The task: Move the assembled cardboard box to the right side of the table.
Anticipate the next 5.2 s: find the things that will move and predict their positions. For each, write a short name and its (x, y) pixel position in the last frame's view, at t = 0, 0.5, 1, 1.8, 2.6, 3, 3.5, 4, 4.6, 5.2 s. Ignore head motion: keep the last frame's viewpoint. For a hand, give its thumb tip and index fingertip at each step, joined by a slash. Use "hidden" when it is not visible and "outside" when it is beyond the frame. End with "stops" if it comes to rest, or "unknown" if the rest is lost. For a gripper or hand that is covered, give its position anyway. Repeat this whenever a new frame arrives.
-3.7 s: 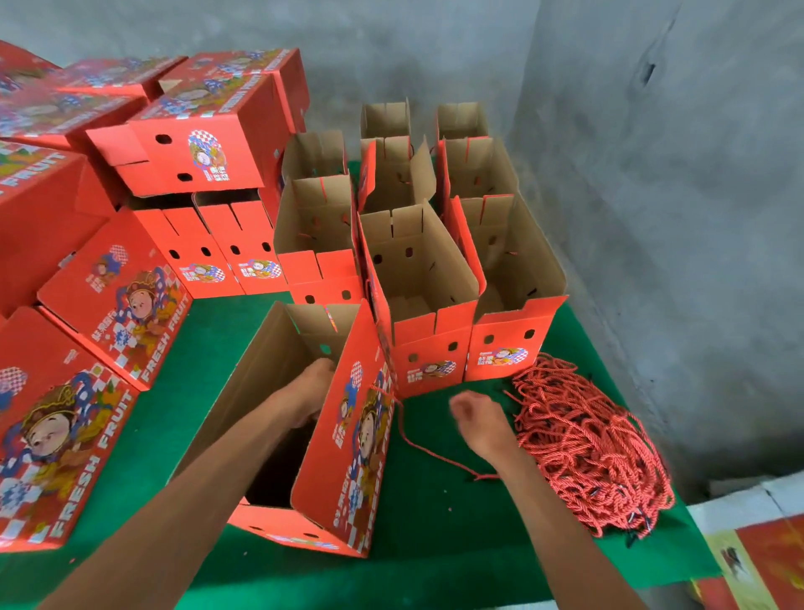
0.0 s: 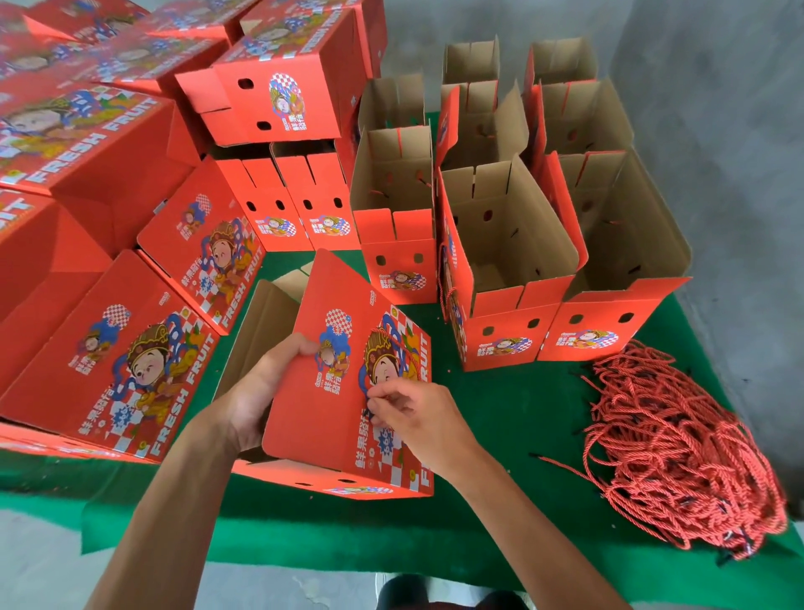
red cardboard fruit box: hidden (337, 377) (334, 381) (333, 383) (355, 382) (383, 382) (369, 381) (396, 372) (381, 405) (355, 399)
short red rope: (374, 395) (386, 397) (380, 404) (376, 400) (436, 396) (448, 378) (438, 377) hidden hidden hidden
short red rope: (572, 470) (572, 470) (572, 470) (572, 470) (572, 470) (572, 470) (599, 462) (592, 449) (572, 455) (534, 463)
right hand: (374, 403)/(368, 397) (386, 404)/(383, 403) (388, 409)/(381, 407) (380, 401)/(374, 402) (420, 409)/(421, 413) (459, 406)/(456, 403) (541, 449)/(540, 437) (527, 406)/(529, 412) (469, 392)/(464, 386) (430, 366)/(423, 373)

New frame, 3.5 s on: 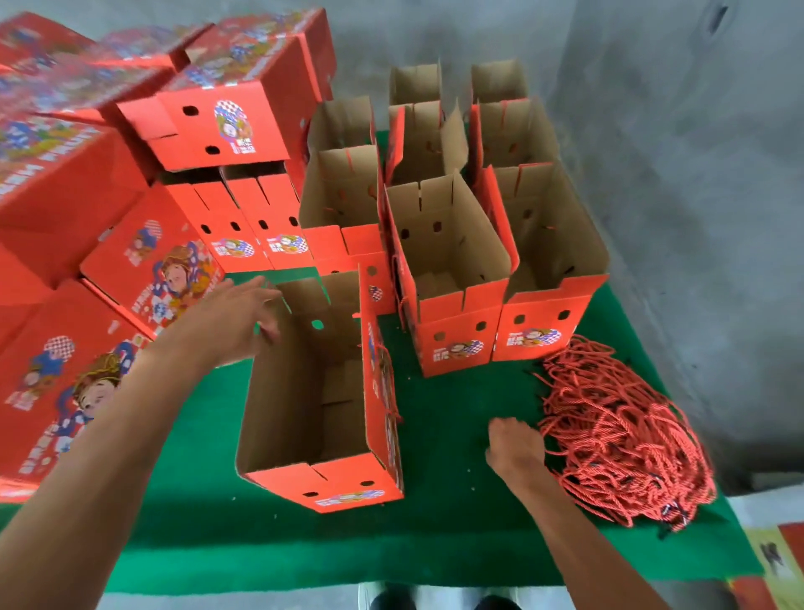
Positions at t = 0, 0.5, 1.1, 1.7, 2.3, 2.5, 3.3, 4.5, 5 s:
red cardboard fruit box: (323, 392) (344, 381) (329, 415) (310, 412) (302, 410) (302, 410) (304, 406) (310, 404) (317, 400)
short red rope: (550, 453) (541, 440) (514, 446) (481, 457) (471, 457) (471, 456) (474, 453) (428, 433) (438, 445)
left hand: (262, 338)/(285, 338) (327, 409)/(292, 395) (361, 397)/(380, 393) (304, 361)/(310, 374) (304, 326)/(322, 343) (304, 329)/(323, 348) (303, 332)/(324, 355) (357, 352)/(367, 368) (360, 365)/(369, 375)
right hand: (499, 446)/(498, 434) (481, 405)/(483, 411) (420, 395)/(415, 390) (382, 374)/(376, 381) (367, 368)/(364, 373) (370, 366)/(366, 371) (371, 360)/(367, 365) (380, 364)/(374, 375) (388, 375)/(384, 371)

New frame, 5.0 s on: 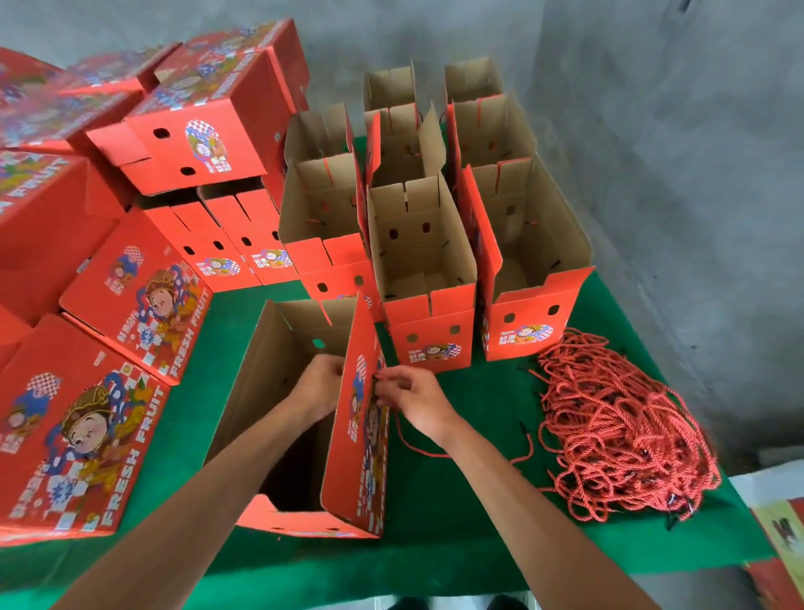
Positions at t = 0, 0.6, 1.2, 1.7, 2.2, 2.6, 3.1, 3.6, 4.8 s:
red cardboard fruit box: (308, 418) (307, 417) (309, 415) (288, 416) (266, 413) (262, 417) (268, 415) (270, 415) (306, 398)
short red rope: (433, 454) (450, 455) (431, 398) (349, 415) (308, 433) (301, 428) (304, 415) (285, 418) (349, 404)
left hand: (350, 378)/(359, 388) (360, 374)/(355, 384) (375, 357)/(378, 391) (266, 367)/(301, 401) (203, 384)/(252, 401) (188, 387)/(242, 404) (196, 382)/(249, 398) (193, 376)/(252, 397) (342, 340)/(357, 343)
right hand: (380, 386)/(375, 382) (501, 430)/(496, 431) (452, 403)/(451, 407) (345, 423)/(346, 419) (296, 437)/(297, 441) (289, 435)/(293, 442) (289, 425)/(291, 432) (276, 435)/(283, 440) (307, 499)/(346, 410)

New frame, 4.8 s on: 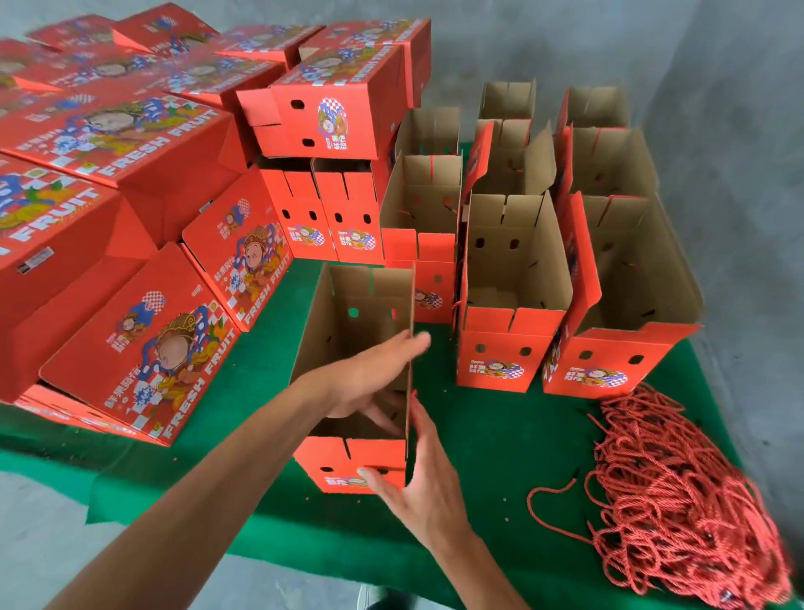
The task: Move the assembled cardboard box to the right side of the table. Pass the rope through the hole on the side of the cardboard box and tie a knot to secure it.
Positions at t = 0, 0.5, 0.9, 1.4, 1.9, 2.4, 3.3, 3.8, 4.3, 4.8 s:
red cardboard fruit box: (356, 377) (405, 318) (414, 308) (423, 290) (422, 265) (418, 252) stops
red cardboard fruit box: (327, 107) (327, 107) (327, 107) (327, 107) (327, 107) (327, 107) (324, 92) (336, 108) (317, 29) (225, 212)
left hand: (430, 332)/(436, 339) (439, 340)/(424, 340) (419, 339)/(420, 339) (410, 322)/(425, 306) (365, 314)/(372, 289) (245, 256)/(239, 230) (242, 135)/(245, 90) (276, 115)/(262, 95) (207, 33)/outside (195, 122)/(177, 113)
right hand: (358, 471)/(409, 399) (408, 380)/(447, 393) (378, 456)/(389, 405) (395, 402)/(403, 372) (391, 359)/(399, 311) (377, 360)/(382, 344) (297, 114)/(299, 82) (329, 101)/(347, 71) (368, 28)/(388, 44) (300, 227)/(293, 250)

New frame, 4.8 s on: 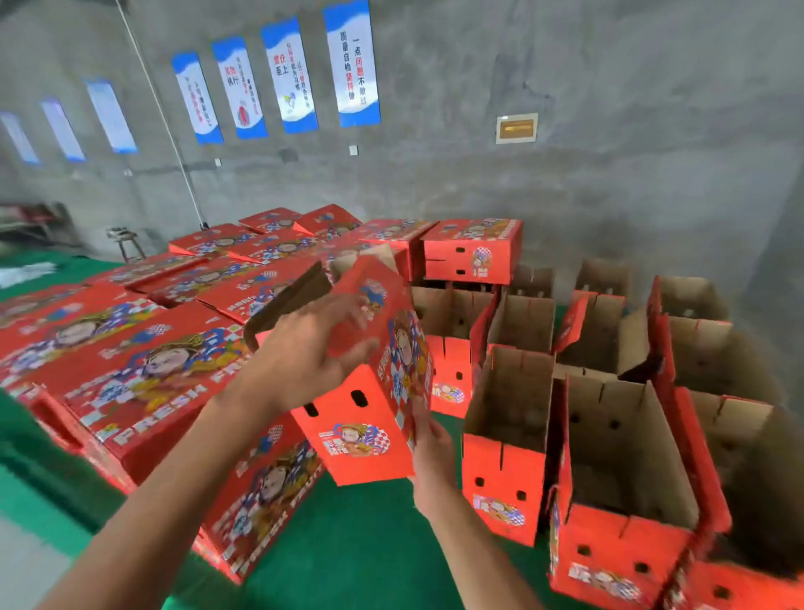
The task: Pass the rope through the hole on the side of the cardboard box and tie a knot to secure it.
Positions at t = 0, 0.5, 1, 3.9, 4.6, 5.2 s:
red cardboard fruit box: (358, 377) (373, 553) (439, 609) outside outside outside
left hand: (377, 342)/(365, 334) (390, 487)/(378, 494) (500, 540)/(487, 537) (485, 537)/(511, 586) outside outside
right hand: (416, 399)/(403, 414) (434, 600)/(434, 607) outside outside outside outside

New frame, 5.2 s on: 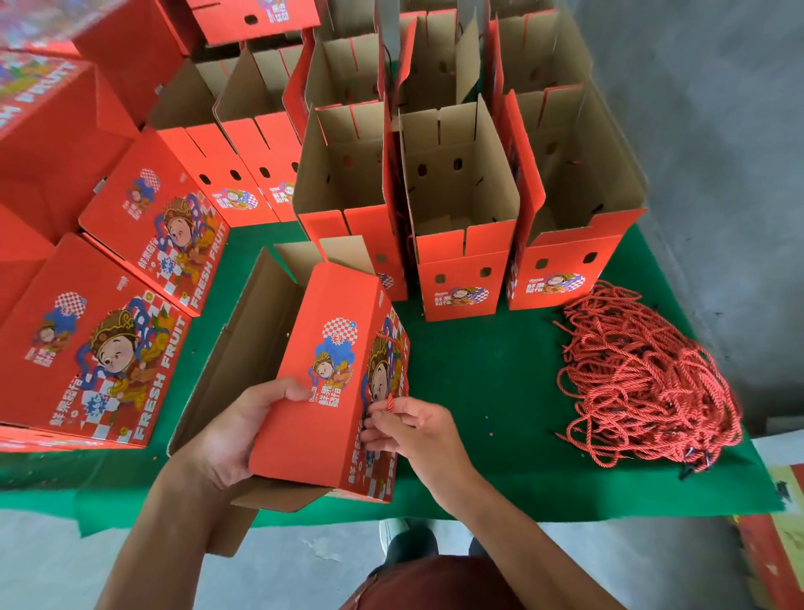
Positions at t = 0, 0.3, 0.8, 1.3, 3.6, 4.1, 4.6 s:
red cardboard fruit box: (308, 377) (308, 378) (317, 377) (329, 378) (308, 413) (309, 406) (311, 398)
short red rope: (391, 402) (388, 404) (404, 387) (413, 362) hidden hidden hidden
short red rope: hidden hidden hidden hidden (496, 414) (482, 416) (375, 354)
left hand: (314, 392)/(333, 387) (322, 381)/(340, 388) (358, 460)/(361, 397) (358, 310)/(376, 336) (326, 328)/(334, 349) unknown
right hand: (375, 417)/(369, 415) (372, 413)/(365, 422) (388, 412)/(384, 430) (490, 422)/(494, 410) (387, 376)/(383, 382) (379, 363)/(377, 374) (381, 341)/(386, 359)

